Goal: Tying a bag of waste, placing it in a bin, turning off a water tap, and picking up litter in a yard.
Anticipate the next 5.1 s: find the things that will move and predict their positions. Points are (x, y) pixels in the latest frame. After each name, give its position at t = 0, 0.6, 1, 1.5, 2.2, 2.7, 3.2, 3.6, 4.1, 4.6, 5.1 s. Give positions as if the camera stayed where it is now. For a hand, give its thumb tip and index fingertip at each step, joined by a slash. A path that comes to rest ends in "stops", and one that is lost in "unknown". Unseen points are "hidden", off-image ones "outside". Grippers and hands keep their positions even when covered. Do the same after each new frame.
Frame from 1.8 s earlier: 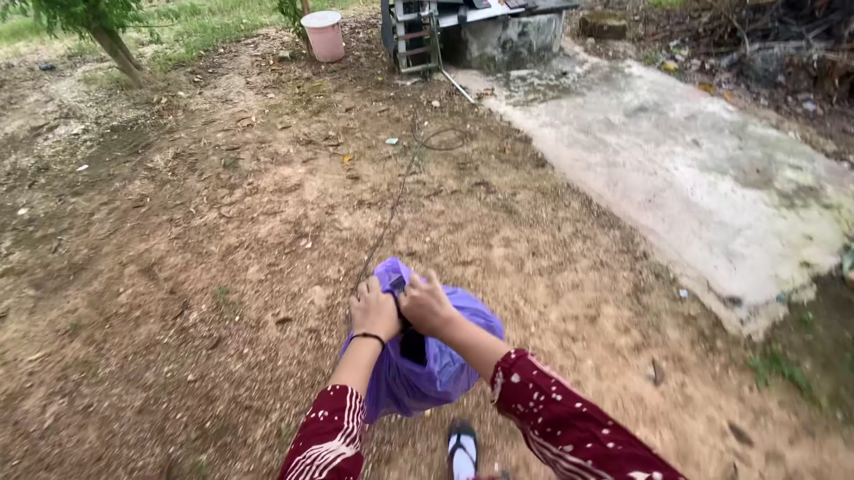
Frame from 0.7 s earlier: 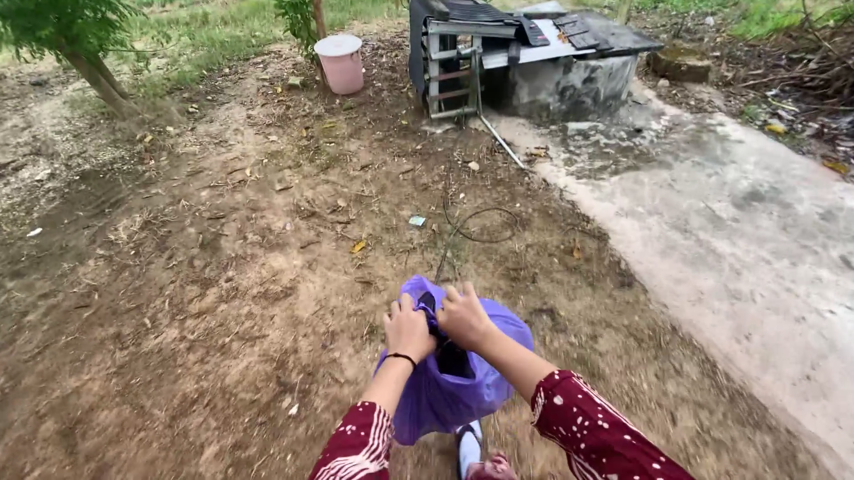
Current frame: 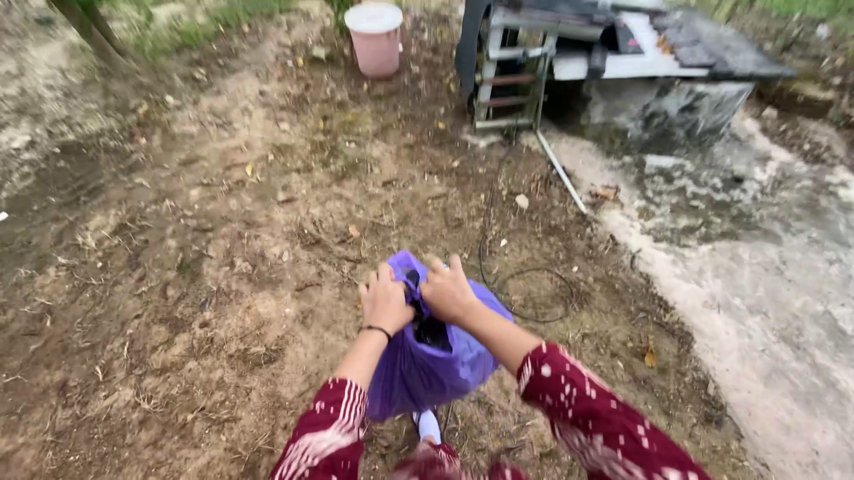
purple plastic waste bag: (430, 347) (404, 166) (391, 86) (371, 37) outside outside (356, 13) (355, 28) (344, 21) outside outside
round white bin lid: (374, 17) (374, 17) (374, 17) (374, 17) (374, 17) (374, 17) (374, 17) (374, 17) (379, 12) outside outside
left hand: (406, 317)/(405, 306) (391, 147)/(387, 145) (379, 82)/(374, 79) (368, 36)/(366, 33) outside outside/(360, 1) (351, 11)/(348, 15) (343, 23)/(341, 25) (338, 16)/(337, 18) outside outside
right hand: (426, 296)/(431, 293) (404, 132)/(405, 131) (387, 61)/(388, 60) (375, 11)/(374, 11) outside outside (374, 15)/(376, 19) (385, 42)/(387, 48) (385, 17)/(386, 22) outside outside

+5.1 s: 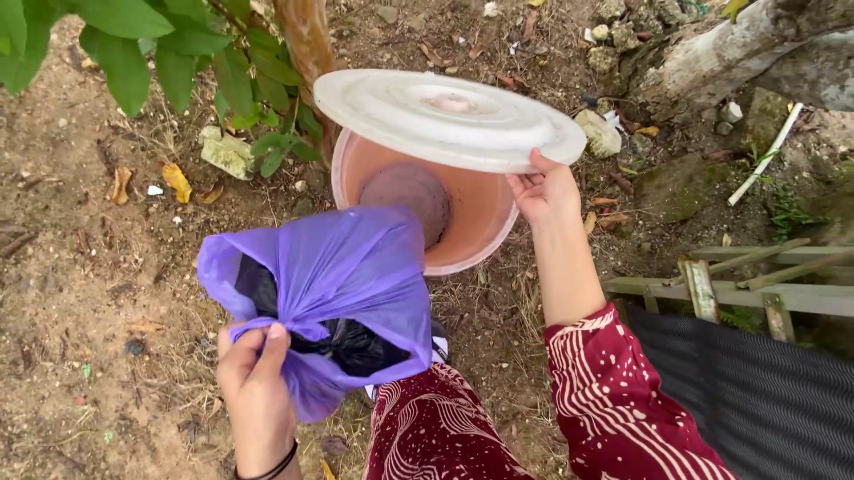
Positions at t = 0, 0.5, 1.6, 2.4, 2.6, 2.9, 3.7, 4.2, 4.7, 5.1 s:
purple plastic waste bag: (324, 300) (388, 207) (407, 230) hidden hidden hidden hidden hidden hidden hidden
round white bin lid: (448, 119) (494, 109) (430, 139) (413, 191) (405, 203) (412, 212) (412, 212) hidden hidden hidden
left hand: (282, 329)/(286, 333) (379, 189)/(379, 191) (391, 248)/(383, 244) (363, 278)/(361, 278) (362, 289)/(356, 290) (373, 301)/(367, 304) outside/(714, 427) outside outside outside
right hand: (536, 149)/(534, 144) (572, 149)/(571, 144) (501, 171)/(501, 169) (474, 260)/(474, 255) (467, 281)/(467, 281) (464, 291)/(463, 290) outside outside outside outside

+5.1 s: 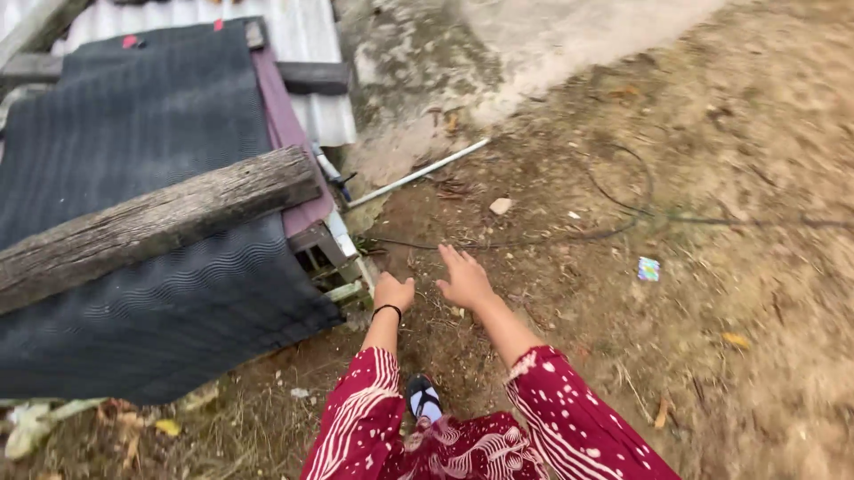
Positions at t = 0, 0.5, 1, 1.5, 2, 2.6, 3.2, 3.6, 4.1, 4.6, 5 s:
dark blue tap handle: (342, 181) (342, 181) (338, 206) (344, 207) (344, 207) (341, 196) (342, 199) (344, 190) (344, 190) hidden hidden
left hand: (412, 280)/(384, 273) (369, 178)/(335, 200) (348, 202)/(318, 207) (333, 234)/(341, 221) (332, 227)/(337, 217) (330, 223)/(348, 223) (356, 225)/(360, 222) (375, 207)/(384, 217) (452, 151)/(456, 157) (688, 77)/(676, 87) (843, 118)/outside
right hand: (438, 284)/(440, 242) (406, 207)/(401, 197) (356, 220)/(350, 222) (340, 222)/(338, 221) (344, 215)/(340, 220) (357, 202)/(341, 190) (351, 202)/(348, 198) (378, 216)/(375, 225) (460, 136)/(458, 154) (730, 40)/(732, 60) (839, 133)/outside

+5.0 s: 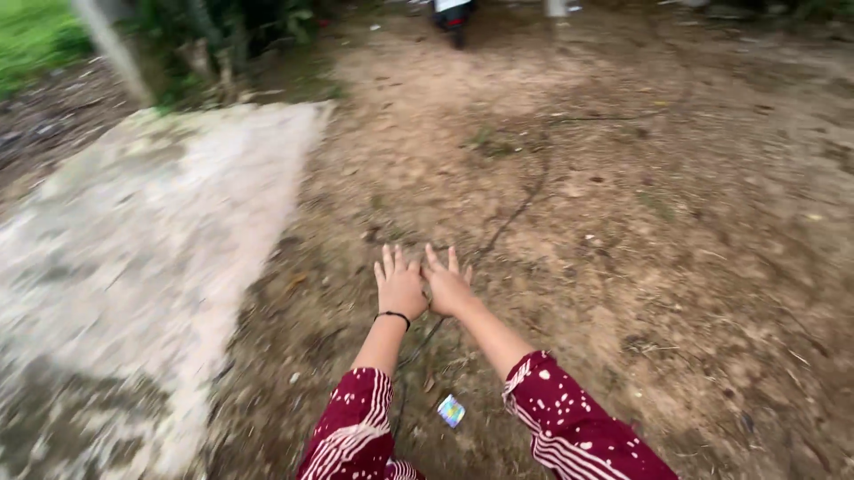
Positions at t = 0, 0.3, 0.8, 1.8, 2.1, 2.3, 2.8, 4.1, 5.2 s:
left hand: (421, 286)/(416, 258) (442, 224)/(439, 186) (495, 156)/(491, 158) (490, 38)/(481, 21) (499, 38)/(502, 29) (505, 30)/(501, 34) (492, 9)/(489, 3) outside outside
right hand: (431, 307)/(418, 264) (475, 222)/(469, 202) (537, 156)/(536, 158) (556, 48)/(557, 27) (576, 42)/(577, 51) (570, 18)/(575, 28) (548, 12)/(541, 5) outside outside

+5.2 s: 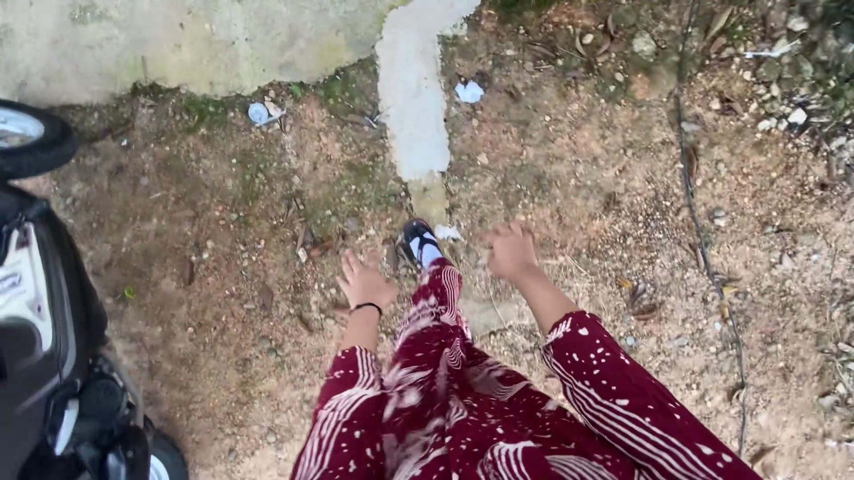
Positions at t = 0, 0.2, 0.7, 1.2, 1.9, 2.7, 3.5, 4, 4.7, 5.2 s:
crumpled white tissue: (468, 91) (468, 91) (468, 91) (468, 91) outside outside outside outside outside outside
left hand: (392, 284)/(370, 246) (400, 229)/(382, 193) (429, 155)/(415, 129) (454, 134)/(436, 121) (480, 40)/(471, 38) (479, 22)/(476, 25) outside outside outside outside
right hand: (496, 259)/(473, 237) (511, 206)/(494, 200) (494, 117)/(491, 116) (470, 123)/(472, 126) outside outside outside outside outside outside

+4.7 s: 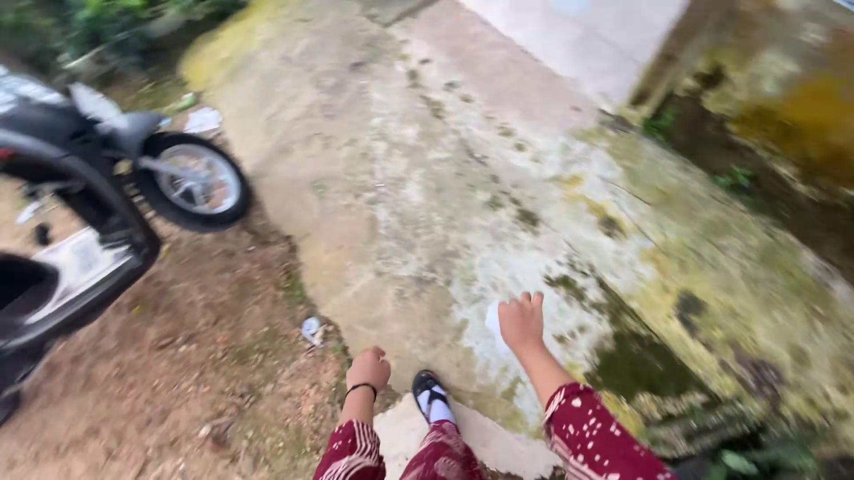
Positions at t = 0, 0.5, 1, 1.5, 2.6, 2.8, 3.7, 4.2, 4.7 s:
crumpled white tissue: (495, 324) (386, 206) (353, 90) (266, 36) outside outside (194, 58) (239, 121) (228, 134)
left hand: (384, 359)/(383, 353) (302, 249)/(291, 228) (279, 147)/(272, 138) (210, 69)/(201, 62) (149, 36)/(134, 42) (146, 41)/(131, 46) (200, 65)/(197, 76) (237, 108)/(234, 116) (236, 113)/(234, 119)
right hand: (505, 309)/(506, 311) (398, 183)/(396, 183) (357, 65)/(354, 70) (268, 8)/(266, 18) outside outside (191, 46)/(192, 51) (232, 111)/(233, 116) (224, 118)/(221, 120)

